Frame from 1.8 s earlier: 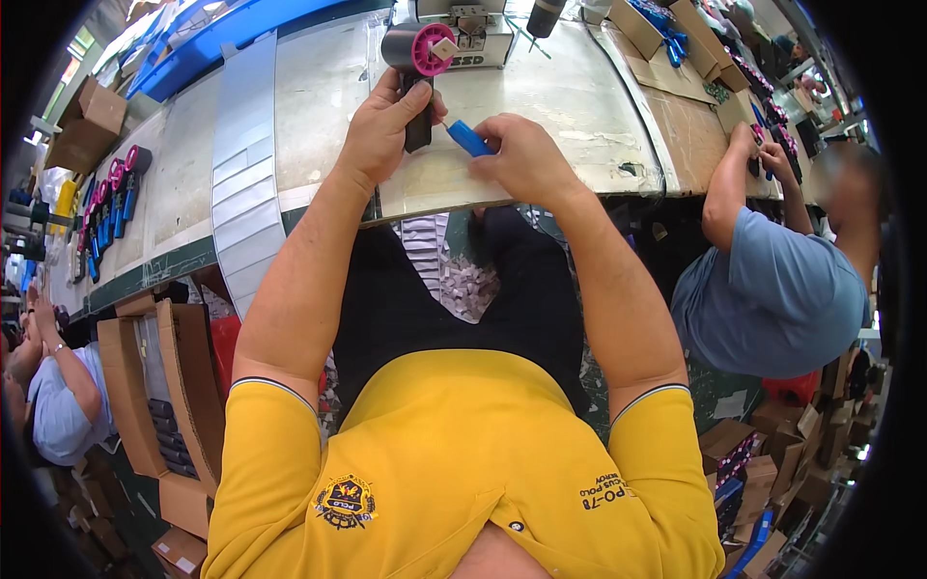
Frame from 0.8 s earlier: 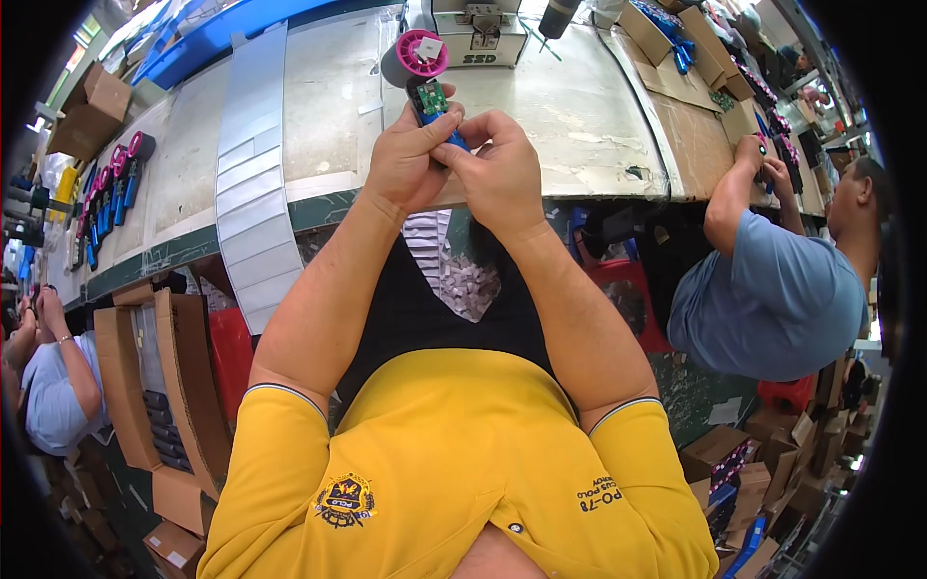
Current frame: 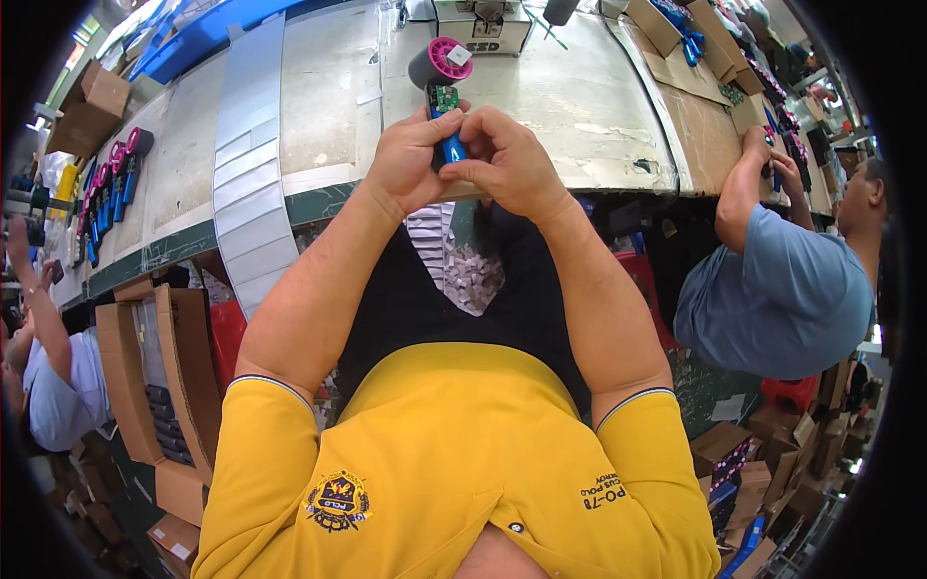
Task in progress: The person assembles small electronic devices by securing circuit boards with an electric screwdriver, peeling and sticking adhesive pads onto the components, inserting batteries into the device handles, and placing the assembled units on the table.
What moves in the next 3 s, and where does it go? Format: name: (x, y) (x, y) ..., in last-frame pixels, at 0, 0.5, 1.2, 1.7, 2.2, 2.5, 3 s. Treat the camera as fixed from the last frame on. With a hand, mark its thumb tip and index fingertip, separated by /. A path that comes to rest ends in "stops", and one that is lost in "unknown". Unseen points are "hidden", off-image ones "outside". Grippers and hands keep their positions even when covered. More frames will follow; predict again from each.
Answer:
black and pink handheld fan: (443, 87) (440, 86) (422, 87) (416, 90) (423, 84) (336, 70) (159, 147)
blue cylindrical battery: (452, 146) (448, 145) (446, 146) (441, 143) (445, 130) (354, 136) hidden
left hand: (449, 115)/(469, 105) (450, 116)/(465, 104) (441, 119)/(451, 95) (438, 125)/(448, 84) (445, 120)/(446, 93) (363, 102)/(354, 82) (176, 163)/(160, 160)
right hand: (447, 174)/(468, 150) (443, 170)/(471, 157) (464, 140)/(483, 144) (430, 160)/(455, 166) (441, 158)/(451, 159) (476, 131)/(482, 145) (467, 149)/(473, 154)

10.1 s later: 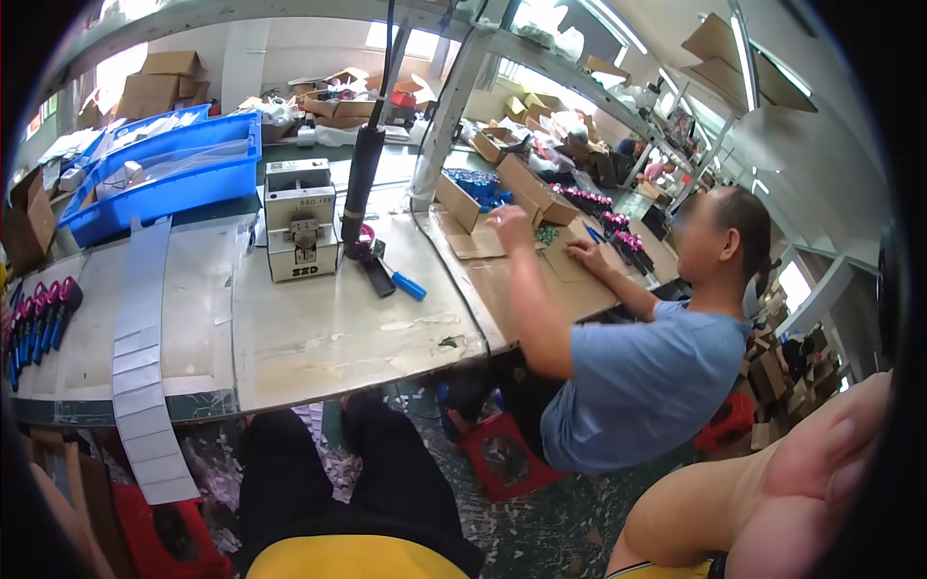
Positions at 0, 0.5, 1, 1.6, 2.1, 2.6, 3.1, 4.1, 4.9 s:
black and pink handheld fan: (371, 261) (371, 261) (376, 257) (386, 323) (303, 357) (303, 353) (301, 355) (303, 361) (306, 364)
blue cylindrical battery: (408, 287) (408, 287) (411, 291) (415, 298) (392, 306) (364, 316) (332, 328) stops

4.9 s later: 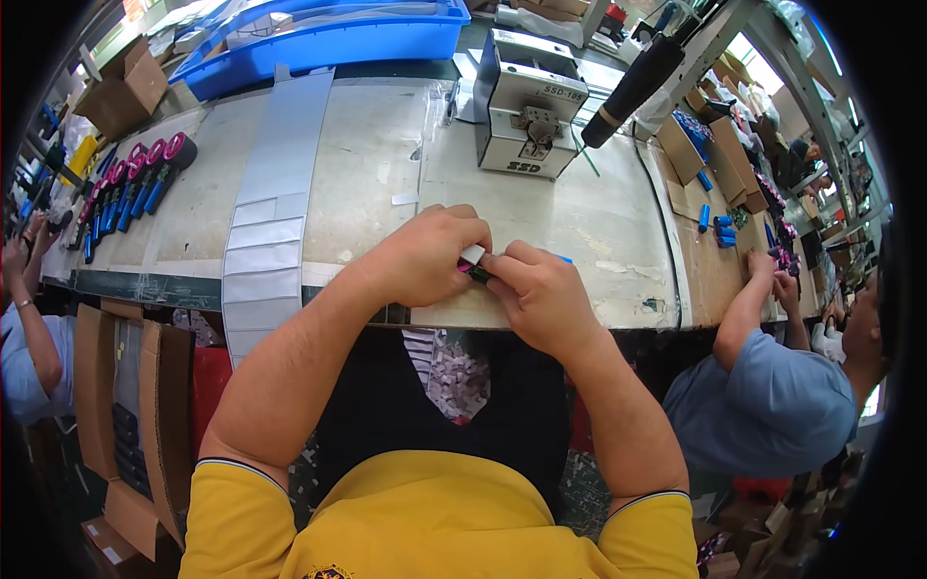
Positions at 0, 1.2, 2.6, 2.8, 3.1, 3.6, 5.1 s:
black and pink handheld fan: (477, 268) (483, 267) (492, 278) (492, 278) (491, 278) (490, 277) (492, 270)
black electric screwdriver: (637, 84) (637, 84) (628, 55) (622, 57) (617, 57) (613, 58) (610, 172)
left hand: (459, 274)/(478, 254) (476, 280)/(476, 264) (477, 282)/(479, 265) unknown
right hand: (500, 283)/(488, 267) (497, 293)/(493, 277) (589, 46)/(615, 38) (585, 47)/(609, 40) (580, 49)/(606, 40) (571, 56)/(597, 36) (552, 183)/(580, 127)

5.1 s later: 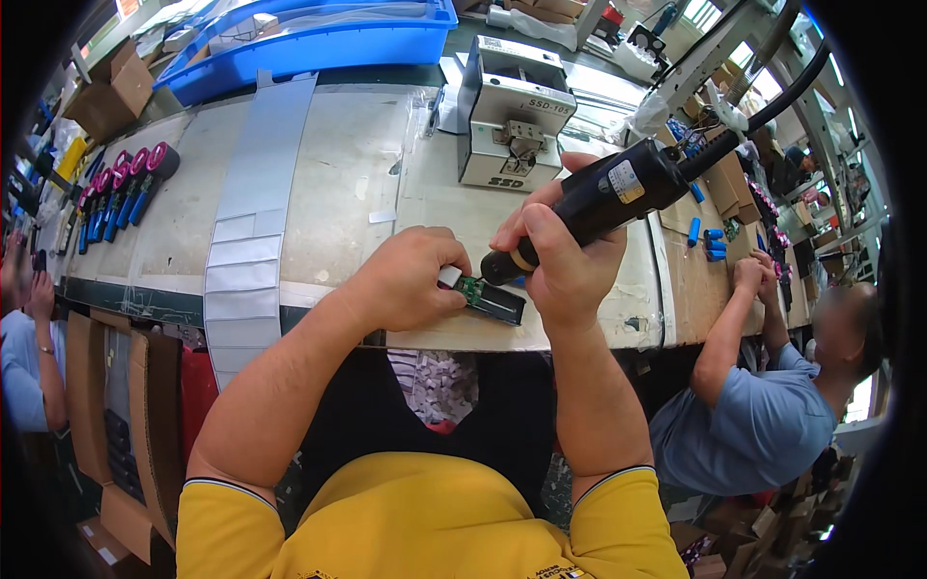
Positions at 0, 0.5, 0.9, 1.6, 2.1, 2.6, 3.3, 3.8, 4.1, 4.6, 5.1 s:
black and pink handheld fan: (469, 289) (468, 289) (478, 279) (490, 255) (489, 255) (490, 253) (491, 251) (487, 252) (484, 253) (481, 254) (491, 254)
black electric screwdriver: (591, 203) (577, 209) (647, 146) (616, 90) (606, 86) (582, 71) (624, 164) (596, 178) (589, 184) (579, 195) (629, 180)
left hand: (454, 298)/(454, 281) (454, 298)/(454, 282) (461, 290)/(465, 270) (473, 271)/(473, 229) (477, 271)/(473, 229) unknown
right hand: (529, 210)/(562, 150) (506, 225)/(535, 158) (607, 133)/(638, 92) (578, 76)/(607, 56) (568, 74)/(597, 52) (539, 78)/(550, 39) (567, 162)/(597, 118) (529, 189)/(562, 133) unknown

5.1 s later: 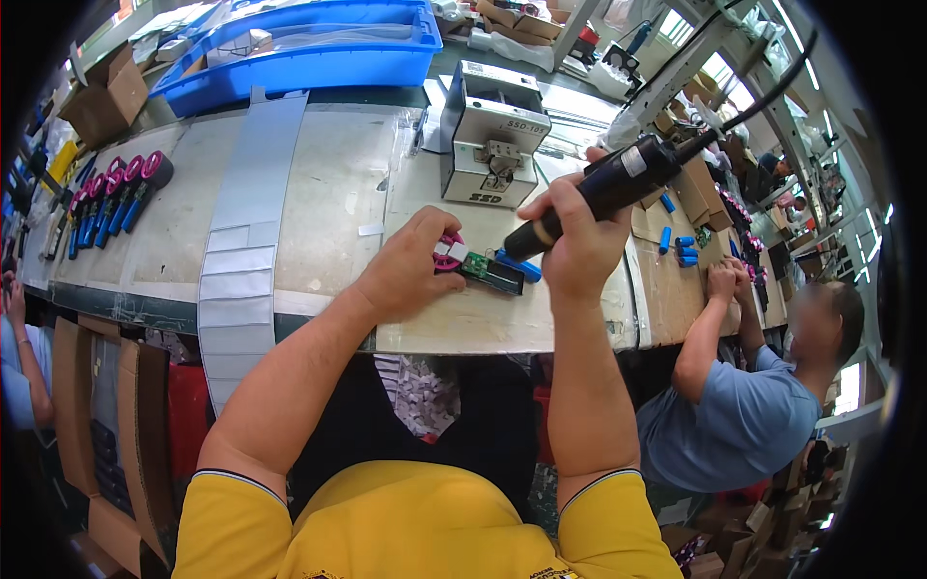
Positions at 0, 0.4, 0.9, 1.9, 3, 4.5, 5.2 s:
blue cylindrical battery: (519, 263) (519, 263) (514, 283) (489, 317) stops
black electric screwdriver: (597, 193) (656, 176) (594, 125) stops
long sheet of white adhesive pads: (242, 242) (242, 242) (242, 242) (267, 267) (329, 280) (287, 247) (287, 247)
left hand: (452, 282)/(454, 241) (449, 283)/(453, 232) (440, 265)/(449, 209) (247, 254)/(255, 223) (309, 248)/(322, 246) (454, 269)/(439, 209) (456, 268)/(440, 207)
right hand: (555, 192)/(581, 158) (586, 217)/(603, 204) (517, 294)/(519, 274) (530, 293)/(533, 279) (362, 296)/(360, 287) (484, 309)/(476, 306) (482, 311)/(478, 309)

